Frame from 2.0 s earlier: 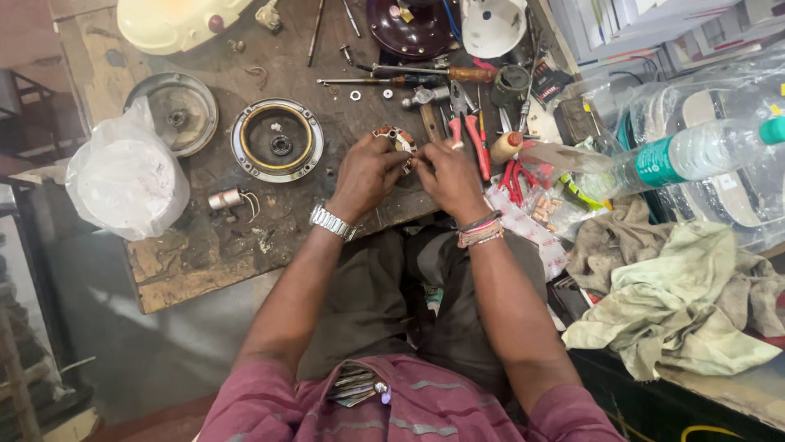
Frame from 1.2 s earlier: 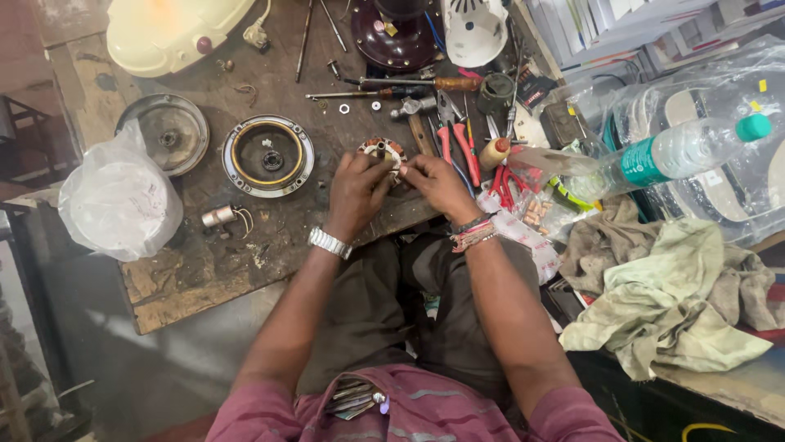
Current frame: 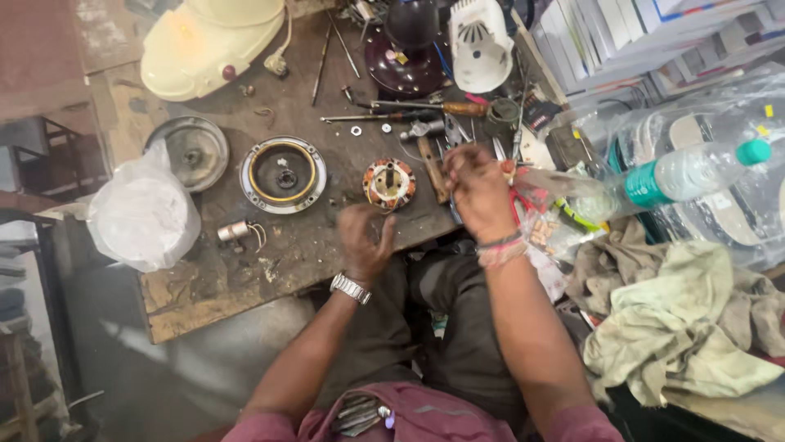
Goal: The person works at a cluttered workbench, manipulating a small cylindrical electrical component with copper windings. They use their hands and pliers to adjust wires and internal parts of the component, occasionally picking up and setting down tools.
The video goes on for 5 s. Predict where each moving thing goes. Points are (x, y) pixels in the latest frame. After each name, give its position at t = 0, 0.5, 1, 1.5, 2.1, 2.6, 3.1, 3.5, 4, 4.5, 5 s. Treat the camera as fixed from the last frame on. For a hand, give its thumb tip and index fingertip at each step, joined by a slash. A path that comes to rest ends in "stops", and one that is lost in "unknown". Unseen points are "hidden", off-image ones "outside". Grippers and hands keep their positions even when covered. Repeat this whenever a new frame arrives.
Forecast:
red-handled pliers: (458, 150) (458, 150) (458, 150) (458, 150) (458, 150) (458, 150) (458, 150) (458, 150) (458, 150) (455, 149) (468, 118)
thin piece of wire: hidden hidden (388, 165) (369, 179) (399, 201) (355, 165) (355, 163) (355, 164) (367, 173) (340, 167) (343, 162)
left hand: (394, 215)/(380, 204) (392, 180)/(393, 178) (378, 172)/(378, 171) (385, 174)/(384, 171) (389, 190)/(393, 180) (388, 178)/(388, 178) (384, 177)/(380, 178) (386, 175)/(381, 176) (387, 174)/(386, 177) (372, 170)/(372, 172) (375, 163)/(375, 165)
right hand: (450, 158)/(450, 155) (402, 179)/(400, 170) (402, 174)/(401, 162) (391, 176)/(391, 166) (406, 173)/(403, 172) (407, 166)/(400, 157) (404, 185)/(399, 173) (403, 186)/(402, 176) (422, 172)/(425, 165) (467, 160)/(472, 154) (466, 151)/(480, 148)

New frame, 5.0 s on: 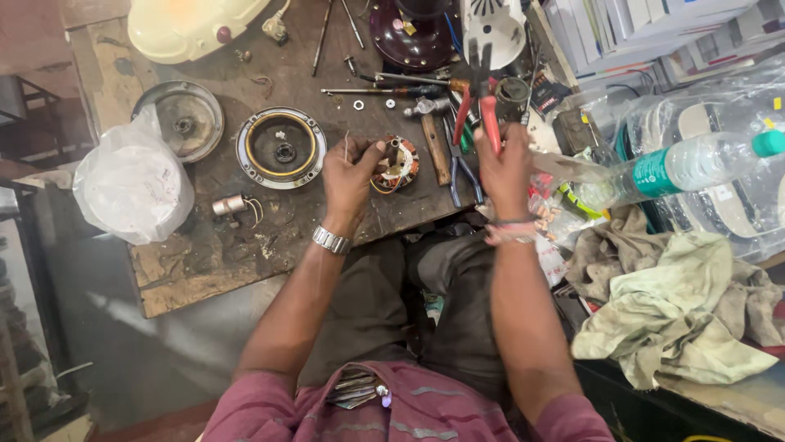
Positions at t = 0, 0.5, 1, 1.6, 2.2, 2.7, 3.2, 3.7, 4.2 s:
red-handled pliers: (478, 98) (419, 144) (408, 153) (441, 148) (403, 160) (465, 151) (466, 135) stops
thin piece of wire: (347, 141) hidden hidden (371, 117) (372, 130) (366, 177) (339, 162) (364, 170) hidden
left hand: (380, 144)/(380, 146) (365, 108)/(367, 108) (378, 115)/(383, 118) (362, 119)/(361, 117) (375, 131)/(370, 123) (369, 140)/(366, 133) (374, 151)/(373, 151) (396, 170)/(393, 165) (390, 146)/(385, 140)
right hand: (473, 135)/(487, 132) (429, 208)/(422, 179) (405, 204)/(412, 195) (437, 199)/(426, 162) (412, 210)/(401, 189) (457, 171)/(446, 158) (460, 171)/(470, 138) (409, 172)/(408, 160) (406, 170)/(402, 177)

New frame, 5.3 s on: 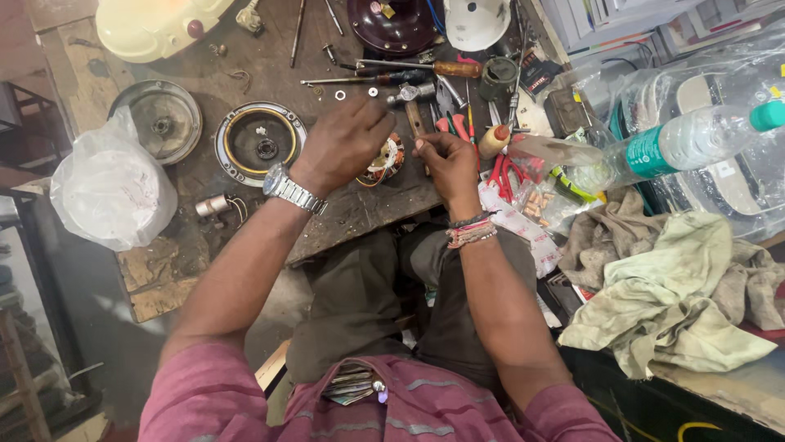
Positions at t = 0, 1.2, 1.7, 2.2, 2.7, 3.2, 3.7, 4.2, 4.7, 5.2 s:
left hand: (380, 135)/(386, 122) (391, 136)/(390, 126) (379, 143)/(373, 134) (366, 122)/(356, 121) (357, 111)/(355, 105) (370, 140)/(367, 127) (322, 77)/(312, 68) (311, 93)/(309, 96) (321, 113)/(316, 107) (334, 119)/(330, 116)
right hand: (419, 143)/(416, 141) (395, 131)/(393, 123) (385, 143)/(382, 131) (375, 140)/(377, 130) (397, 132)/(396, 115) (376, 145)/(374, 126) (393, 151)/(395, 133) (412, 142)/(416, 124) stops

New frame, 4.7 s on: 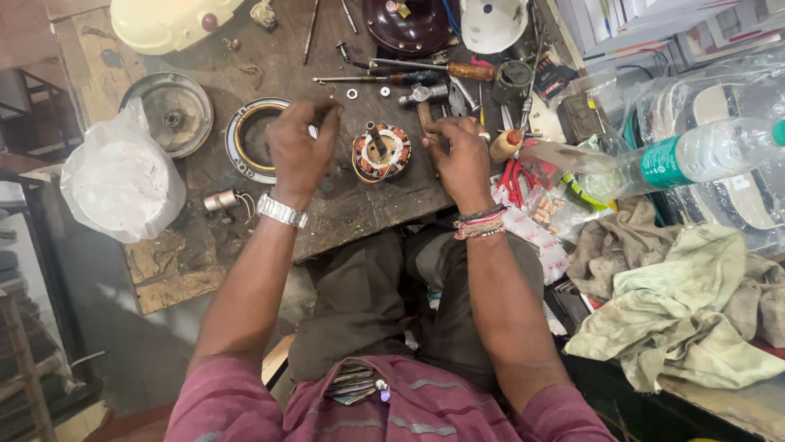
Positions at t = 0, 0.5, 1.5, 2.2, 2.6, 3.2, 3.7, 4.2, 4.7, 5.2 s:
left hand: (336, 111)/(332, 104) (348, 117)/(344, 114) (364, 116)/(353, 114) (371, 113)/(358, 112) (374, 124)/(374, 112) (386, 131)/(387, 111) (395, 122)/(390, 105) (395, 124)/(395, 113) (401, 123)/(400, 112) (400, 132)/(397, 115)
right hand: (426, 142)/(429, 126) (427, 142)/(429, 128) (420, 148)/(422, 132) (418, 148)/(421, 133) (419, 149)/(421, 132) (408, 149)/(410, 138) (395, 161)/(398, 145) (412, 148)/(412, 139) (391, 161)/(403, 152) (387, 158)/(394, 143)

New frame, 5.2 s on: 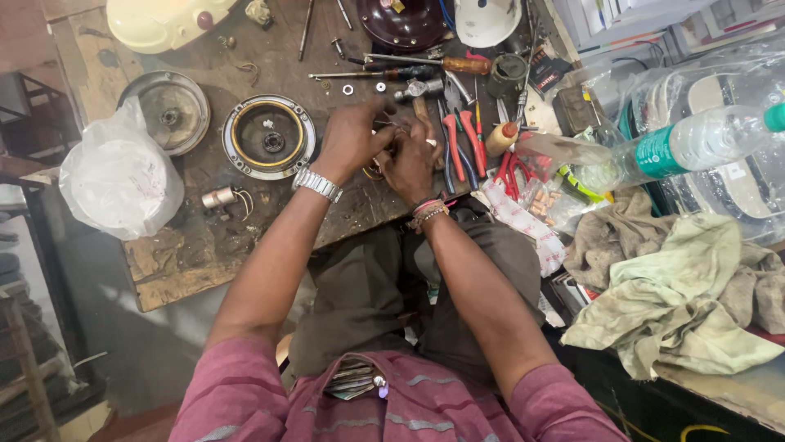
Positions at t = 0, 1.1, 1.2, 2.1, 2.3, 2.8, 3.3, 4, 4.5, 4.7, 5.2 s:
left hand: (393, 128)/(390, 111) (381, 133)/(371, 129) (382, 136)/(377, 131) (373, 142)/(370, 135) (367, 143)/(362, 133) (368, 142)/(358, 120) (361, 170)/(356, 162) (376, 170)/(377, 156) stops
right hand: (381, 155)/(388, 139) (379, 157)/(386, 138) (379, 157)/(388, 138) (380, 161)/(387, 152) (380, 160)/(385, 153) (387, 162)/(392, 159) (389, 165)/(393, 154) (388, 162)/(393, 152) (387, 152)/(390, 147) (389, 161)/(387, 151) (384, 168)/(387, 160)

